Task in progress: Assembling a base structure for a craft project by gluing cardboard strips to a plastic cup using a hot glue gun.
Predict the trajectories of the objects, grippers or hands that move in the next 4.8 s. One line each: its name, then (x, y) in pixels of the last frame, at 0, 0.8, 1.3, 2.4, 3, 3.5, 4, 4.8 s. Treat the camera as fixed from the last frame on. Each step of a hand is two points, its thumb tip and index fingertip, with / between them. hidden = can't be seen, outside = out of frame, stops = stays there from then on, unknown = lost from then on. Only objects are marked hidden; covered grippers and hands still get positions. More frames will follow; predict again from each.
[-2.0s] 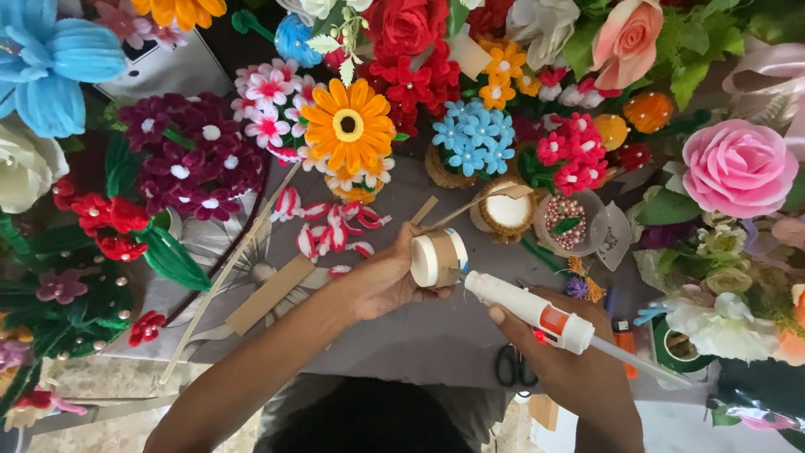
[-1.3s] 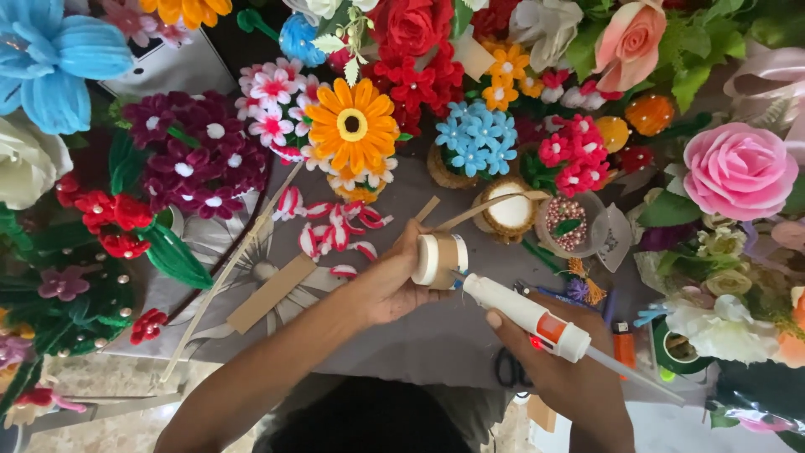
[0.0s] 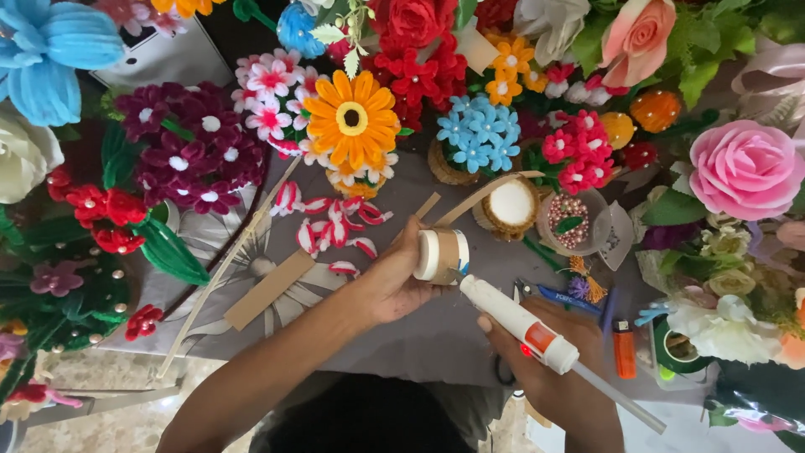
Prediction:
small white cup wrapped in cardboard: (441, 255) (418, 256) (398, 267) (431, 249) (448, 240) (446, 238) (437, 234) (433, 229)
white hot glue gun: (522, 326) (557, 297) (520, 294) (482, 297) (502, 316) stops
long brown cardboard strip: (475, 198) (462, 206) (450, 223) (474, 194) (500, 191) (495, 231) (471, 265) (447, 263)
left hand: (419, 217)/(446, 233) (400, 217)/(419, 232) (384, 225)/(396, 254) (414, 204)/(437, 229) (430, 189)/(458, 222) (441, 196)/(459, 228) (438, 198)/(458, 219) (428, 191)/(447, 219)
right hand: (485, 322)/(507, 348) (541, 300)/(524, 311) (497, 295)/(493, 305) (486, 286)/(531, 321) (491, 215)/(477, 191) (479, 225)/(474, 215) (473, 239)/(458, 224) (445, 282)/(451, 221)

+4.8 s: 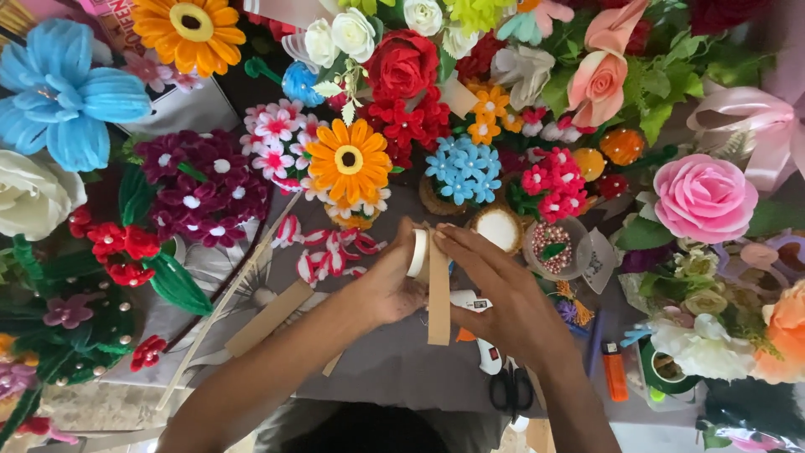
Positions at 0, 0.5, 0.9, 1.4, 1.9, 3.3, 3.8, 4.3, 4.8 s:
small white cup wrapped in cardboard: (425, 255) (439, 270) (436, 273) (435, 274) (427, 270) (436, 263) (446, 276) (432, 269) (418, 269)
white hot glue gun: (475, 312) (475, 312) (475, 312) (475, 312) (475, 312) (475, 312) (475, 312) (475, 312) (496, 321)
long brown cardboard strip: (439, 287) (481, 269) (466, 272) (467, 265) (456, 277) (467, 258) (460, 272) (447, 248) (429, 254)
left hand: (420, 220)/(439, 246) (414, 208)/(448, 254) (440, 217)/(455, 260) (445, 218)/(453, 258) (437, 218)/(449, 253) (417, 216)/(439, 249) (444, 325)/(449, 245) (429, 309)/(438, 238) (418, 311)/(423, 235)
right hand: (436, 304)/(439, 247) (449, 298)/(452, 246) (441, 302)/(442, 248) (460, 268)/(451, 253) (448, 272)/(442, 259) (434, 292)/(446, 235) (451, 308)/(458, 243) (478, 338)/(504, 328) (491, 355)/(500, 344)

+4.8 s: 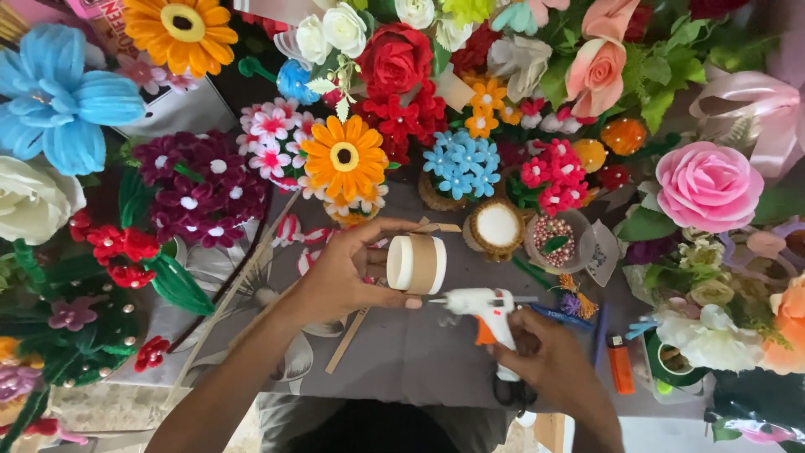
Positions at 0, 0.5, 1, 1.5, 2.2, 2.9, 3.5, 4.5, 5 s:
small white cup wrapped in cardboard: (416, 264) (428, 268) (428, 260) (428, 261) (428, 261) (427, 257) stops
white hot glue gun: (488, 313) (569, 291) (503, 261) (490, 251) (478, 248) (478, 252) (480, 257) (481, 261) (475, 263)
left hand: (416, 307)/(421, 230) (427, 304)/(436, 236) (428, 294)/(439, 232) (428, 295)/(440, 234) (427, 294)/(440, 233) (427, 291)/(437, 229) (429, 291)/(437, 228) (430, 285)/(434, 224) (429, 283)/(431, 221)
right hand: (493, 349)/(502, 338) (544, 327)/(519, 313) (499, 303)/(497, 314) (495, 292)/(491, 291) (497, 291)/(505, 310) (497, 292)/(505, 314) (499, 299)/(509, 313) (501, 312)/(494, 295) (495, 305)/(503, 323)

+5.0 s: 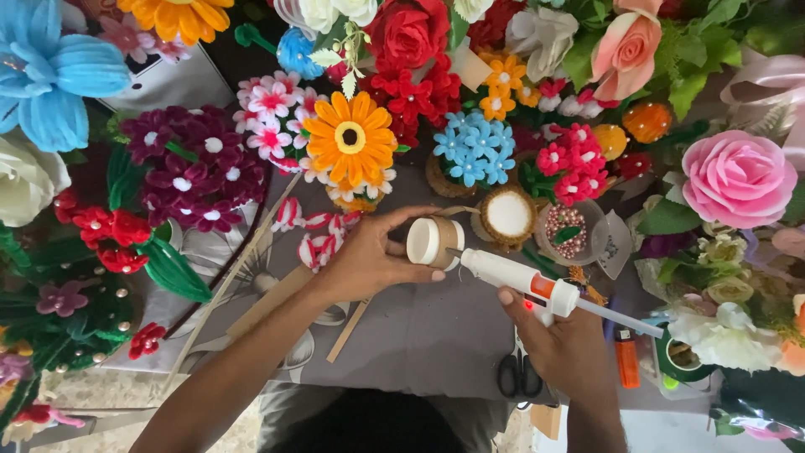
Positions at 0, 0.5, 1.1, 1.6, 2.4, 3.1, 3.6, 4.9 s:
small white cup wrapped in cardboard: (435, 243) (434, 245) (436, 267) (432, 267) (426, 264) (438, 266) (439, 270) (454, 278)
white hot glue gun: (522, 281) (564, 278) (501, 297) (501, 296) (526, 300) (556, 252) (515, 237) (532, 249)
long brown cardboard strip: (447, 239) (447, 238) (444, 258) (437, 262) (432, 260) (443, 261) (446, 265) (474, 280)
left hand: (439, 278)/(442, 211) (440, 279)/(437, 213) (439, 309)/(441, 229) (442, 306)/(449, 233) (437, 296)/(444, 226) (446, 287)/(456, 237) (453, 294)/(458, 239) (466, 334)/(466, 251)
right hand: (506, 301)/(514, 319) (541, 292)/(522, 315) (479, 305)/(482, 322) (479, 298)/(472, 319) (510, 300)/(498, 341) (504, 272)/(515, 242) (474, 248)/(481, 252) (484, 296)/(499, 284)

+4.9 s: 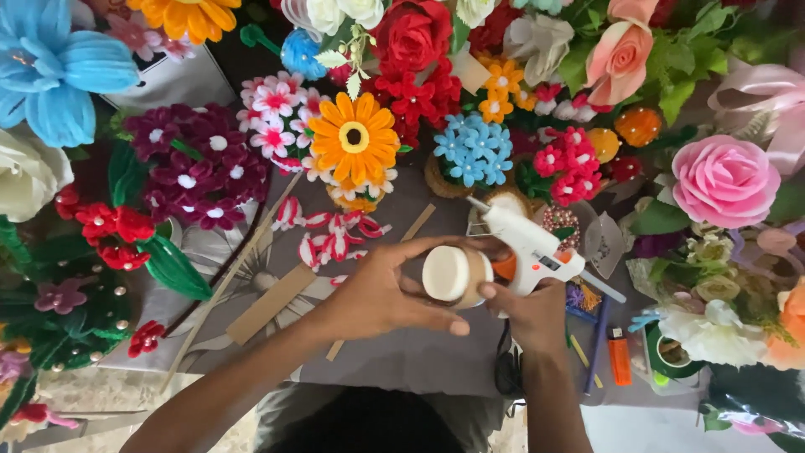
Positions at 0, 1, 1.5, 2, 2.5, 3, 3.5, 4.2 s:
small white cup wrapped in cardboard: (455, 276) (455, 275) (453, 272) (450, 269) (447, 268) (449, 287) (448, 292) (410, 322)
white hot glue gun: (531, 248) (536, 249) (534, 248) (533, 253) (531, 256) (533, 260) (532, 265) (511, 294)
long brown cardboard strip: (475, 277) (464, 249) (463, 246) (473, 255) (471, 260) (475, 287) (474, 295) (427, 321)
left hand: (470, 327)/(469, 247) (458, 305)/(459, 239) (455, 304)/(456, 237) (457, 304)/(459, 233) (455, 304)/(455, 236) (449, 322)/(469, 255) (444, 331)/(468, 262) (415, 359)/(420, 285)
right hand: (484, 294)/(498, 282) (484, 268)/(494, 258) (484, 270)/(493, 269) (481, 273)/(496, 267) (469, 282)/(491, 268) (465, 281)/(488, 265) (458, 280)/(483, 266) (492, 297)/(487, 334)

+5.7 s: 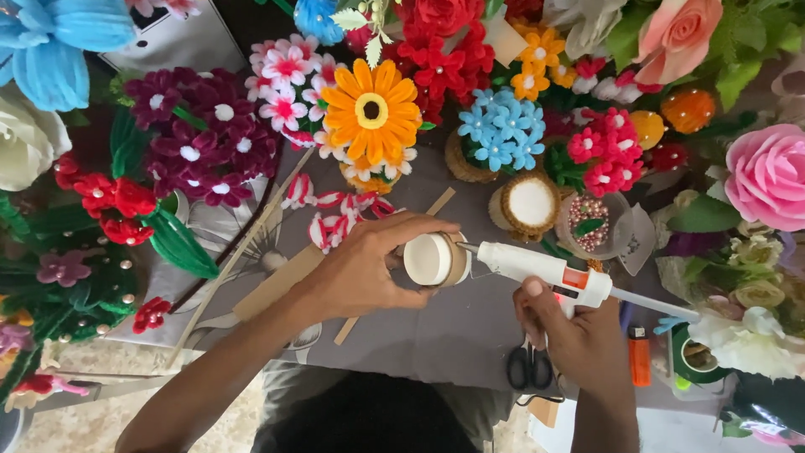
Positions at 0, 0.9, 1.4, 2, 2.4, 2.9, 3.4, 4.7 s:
small white cup wrapped in cardboard: (436, 259) (438, 258) (437, 254) (435, 251) (434, 248) stops
white hot glue gun: (546, 273) (548, 272) (549, 277) (549, 284) (547, 289) (543, 294) (540, 300) (570, 287)
long brown cardboard strip: (457, 259) (458, 259) (456, 255) (455, 251) (454, 247) (452, 244) (452, 242) (446, 247)
left hand: (429, 293)/(458, 228) (429, 294)/(461, 229) (430, 292)/(458, 225) (433, 289)/(454, 218) (433, 288)/(450, 214) (434, 283)/(448, 211) (435, 280)/(445, 207) (433, 286)/(438, 214)
right hand: (531, 272)/(532, 329) (534, 271)/(545, 333) (533, 278)/(544, 327) (533, 288)/(544, 325) (529, 292)/(543, 349) (524, 298)/(538, 356) (521, 306)/(534, 359) (547, 289)/(536, 306)

